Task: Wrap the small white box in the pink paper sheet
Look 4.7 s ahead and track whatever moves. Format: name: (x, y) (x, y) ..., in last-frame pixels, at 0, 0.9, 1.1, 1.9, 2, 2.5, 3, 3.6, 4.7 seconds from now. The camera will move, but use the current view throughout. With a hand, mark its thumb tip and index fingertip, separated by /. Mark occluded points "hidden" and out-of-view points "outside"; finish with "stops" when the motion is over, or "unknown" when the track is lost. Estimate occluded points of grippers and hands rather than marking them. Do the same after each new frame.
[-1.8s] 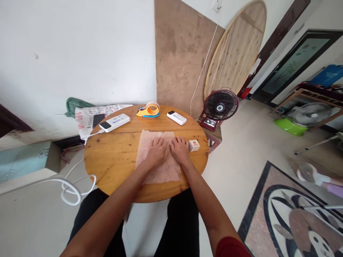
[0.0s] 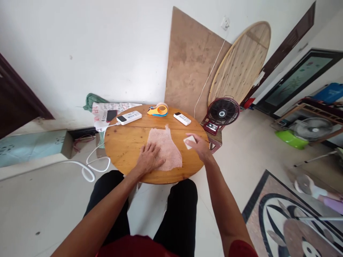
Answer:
pink paper sheet: (165, 149) (160, 146) (160, 146) (161, 147) (161, 147) (163, 146) (164, 142) stops
small white box: (189, 141) (166, 146) (165, 148) (165, 147) (165, 147) (165, 147) (165, 147) (165, 147) hidden
left hand: (163, 160)/(160, 149) (163, 159)/(156, 143) (163, 159)/(157, 144) (162, 160)/(158, 144) (162, 159)/(158, 144) (159, 164)/(155, 154) (159, 152)/(157, 154) (165, 143)/(162, 146) (163, 145)/(159, 147)
right hand: (186, 141)/(185, 136) (169, 152)/(164, 141) (168, 152)/(164, 143) (170, 152)/(168, 140) (173, 155)/(171, 143) (175, 160)/(170, 161) (176, 152)/(175, 155) (174, 144)/(175, 148) (159, 155)/(153, 153)

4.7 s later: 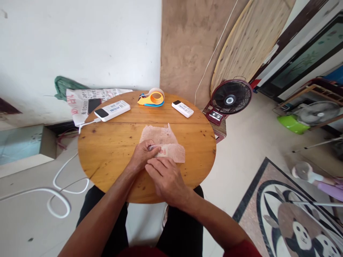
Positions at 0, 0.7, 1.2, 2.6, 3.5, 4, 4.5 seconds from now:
left hand: (159, 148)/(153, 151) (143, 148)/(139, 155) (149, 152)/(144, 152) (156, 146)/(153, 149) (160, 153)/(162, 154) stops
right hand: (152, 170)/(144, 166) (157, 155)/(155, 151) (155, 158)/(153, 152) (157, 158)/(155, 151) (173, 149)/(169, 143) (167, 151)/(166, 141) (170, 151)/(176, 151)

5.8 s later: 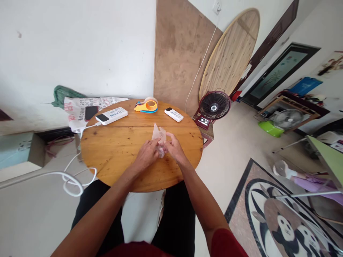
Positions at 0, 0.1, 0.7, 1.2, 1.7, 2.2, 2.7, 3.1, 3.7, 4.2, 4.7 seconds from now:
left hand: (155, 151)/(161, 140) (155, 151)/(160, 139) (161, 148)/(160, 142) (158, 151)/(160, 144) (157, 152)/(160, 148) (159, 152)/(161, 147) (158, 152)/(163, 145) (158, 152)/(162, 146) (159, 151)/(162, 146) (158, 151)/(161, 144) (157, 150)/(152, 140)
right hand: (164, 142)/(165, 133) (164, 144)/(165, 134) (164, 153)/(164, 135) (170, 143)/(166, 136) (164, 138)/(162, 136) (166, 137)/(160, 131) (164, 136)/(168, 128) (162, 137)/(164, 131) (160, 132)/(160, 127) (161, 133)/(160, 125) (160, 143)/(158, 135)

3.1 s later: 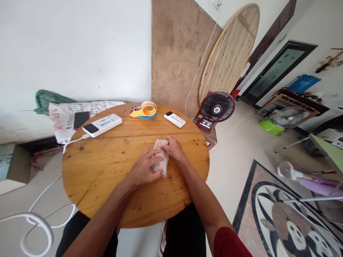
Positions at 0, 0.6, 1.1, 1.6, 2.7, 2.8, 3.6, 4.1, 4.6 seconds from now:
pink paper sheet: (161, 156) (159, 153) (159, 154) (156, 162) (157, 170) (157, 170) (158, 172) (158, 165) (155, 162)
left hand: (159, 169)/(164, 160) (160, 168)/(163, 160) (159, 168)/(162, 159) (158, 167)/(152, 155) (149, 177)/(155, 169) (148, 179)/(155, 168) (155, 173)/(161, 162) (160, 164)/(162, 160) (157, 165)/(157, 150)
right hand: (162, 147)/(164, 140) (160, 142)/(160, 135) (161, 146)/(160, 135) (161, 160)/(158, 150) (162, 179)/(160, 165) (162, 181)/(159, 167) (164, 181)/(165, 160) (157, 168)/(164, 146) (158, 165)/(161, 148)

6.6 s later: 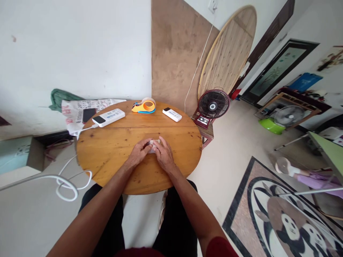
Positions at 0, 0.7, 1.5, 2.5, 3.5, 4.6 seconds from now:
left hand: (152, 145)/(154, 141) (152, 145)/(153, 140) (144, 142)/(142, 137) (149, 144)/(149, 143) stops
right hand: (155, 148)/(153, 141) (155, 149)/(156, 139) (159, 149)/(161, 138) (156, 149)/(155, 142) (161, 147)/(158, 141) (161, 147)/(159, 141)

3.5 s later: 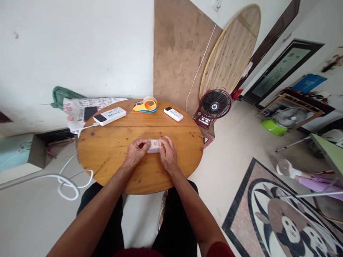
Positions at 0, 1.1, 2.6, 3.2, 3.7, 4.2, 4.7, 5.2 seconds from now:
left hand: (149, 144)/(149, 145) (150, 144)/(151, 145) (155, 145)/(155, 140) (155, 145)/(155, 141) (155, 145)/(155, 140) (155, 145)/(155, 141) (155, 145)/(155, 141) (151, 143)/(151, 140)
right hand: (162, 146)/(159, 141) (162, 146)/(160, 141) (157, 135)/(156, 134) (157, 139)/(155, 142) (159, 148)/(155, 142) (160, 147)/(159, 138) (157, 148)/(155, 141) (162, 145)/(160, 139)

